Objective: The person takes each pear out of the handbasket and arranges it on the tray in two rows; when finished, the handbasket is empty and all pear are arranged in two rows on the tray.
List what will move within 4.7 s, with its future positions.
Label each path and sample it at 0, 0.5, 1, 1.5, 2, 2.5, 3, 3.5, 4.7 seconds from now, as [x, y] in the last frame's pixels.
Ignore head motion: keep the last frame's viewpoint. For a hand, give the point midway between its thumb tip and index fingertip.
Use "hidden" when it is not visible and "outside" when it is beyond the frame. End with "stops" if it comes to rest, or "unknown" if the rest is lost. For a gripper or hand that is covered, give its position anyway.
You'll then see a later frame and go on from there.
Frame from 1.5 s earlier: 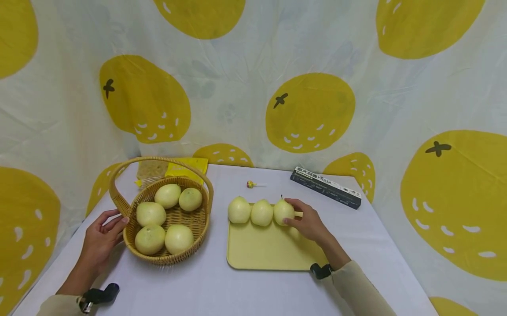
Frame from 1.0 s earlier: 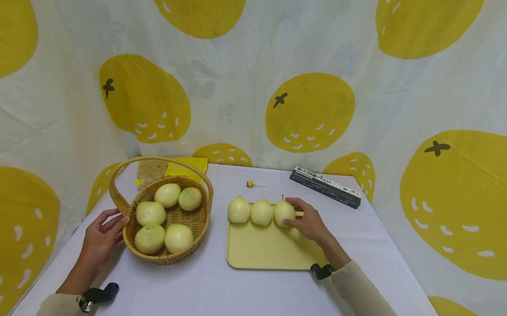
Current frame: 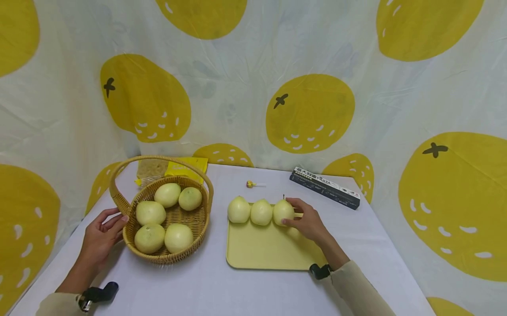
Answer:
pale yellow pear: [179, 238] [179, 238] [179, 238] [179, 238] [179, 238] [179, 238] [179, 238] [177, 237] [177, 226]
right hand: [288, 211] [290, 204] [270, 201] [239, 212] [205, 224] [180, 228] [172, 232] [173, 240] [176, 221]

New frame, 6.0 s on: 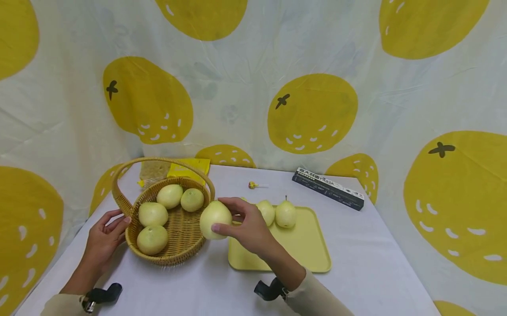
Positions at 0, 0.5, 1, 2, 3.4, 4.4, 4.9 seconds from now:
pale yellow pear: [215, 220] [242, 220] [273, 216] [308, 213] stops
right hand: [219, 213] [248, 213] [278, 210] [315, 206] [312, 208] [313, 191] [291, 197]

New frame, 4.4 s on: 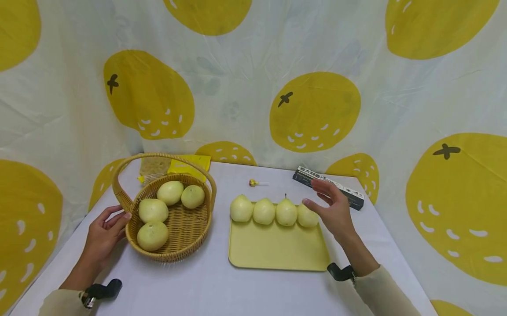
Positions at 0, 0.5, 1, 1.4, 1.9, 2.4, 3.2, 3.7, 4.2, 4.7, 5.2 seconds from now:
right hand: [314, 190] [293, 196] [264, 206] [241, 212] [209, 221] [181, 222] [150, 222] [148, 232] [152, 236] [151, 233] [153, 224]

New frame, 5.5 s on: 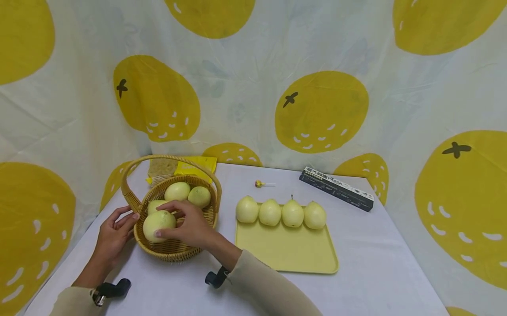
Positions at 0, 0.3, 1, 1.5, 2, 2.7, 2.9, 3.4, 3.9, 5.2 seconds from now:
pale yellow pear: [159, 226] [162, 226] [189, 226] [223, 222] [243, 229] [249, 242] [248, 241] [246, 236] [244, 238] [243, 242]
right hand: [159, 222] [163, 221] [194, 221] [230, 218] [249, 224] [252, 235] [252, 234] [255, 233] [255, 236] [260, 238]

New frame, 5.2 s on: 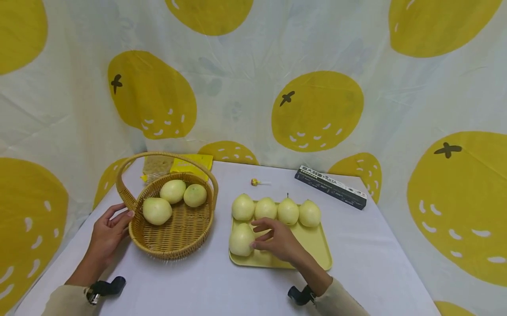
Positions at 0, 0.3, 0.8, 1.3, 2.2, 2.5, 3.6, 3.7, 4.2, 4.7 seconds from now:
pale yellow pear: [157, 211] [157, 211] [157, 211] [157, 211] [157, 211] [157, 211] [157, 213] [157, 217] [158, 222] [158, 208]
right hand: [256, 236] [260, 229] [251, 214] [227, 207] [179, 199] [167, 199] [155, 215] [155, 218] [158, 222] [158, 209]

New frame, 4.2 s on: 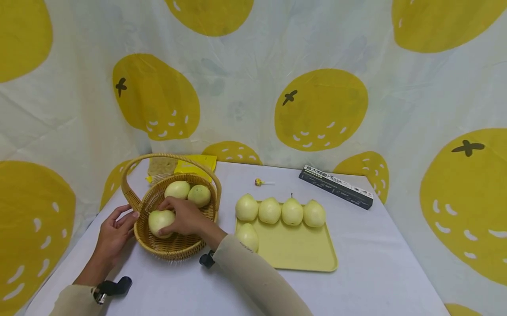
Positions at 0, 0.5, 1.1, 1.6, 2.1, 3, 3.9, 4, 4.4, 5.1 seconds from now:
pale yellow pear: [162, 223] [162, 209] [166, 211] [186, 215] [207, 222] [255, 229] [272, 239] stops
right hand: [161, 222] [161, 210] [167, 213] [187, 217] [210, 223] [260, 230] [276, 238] stops

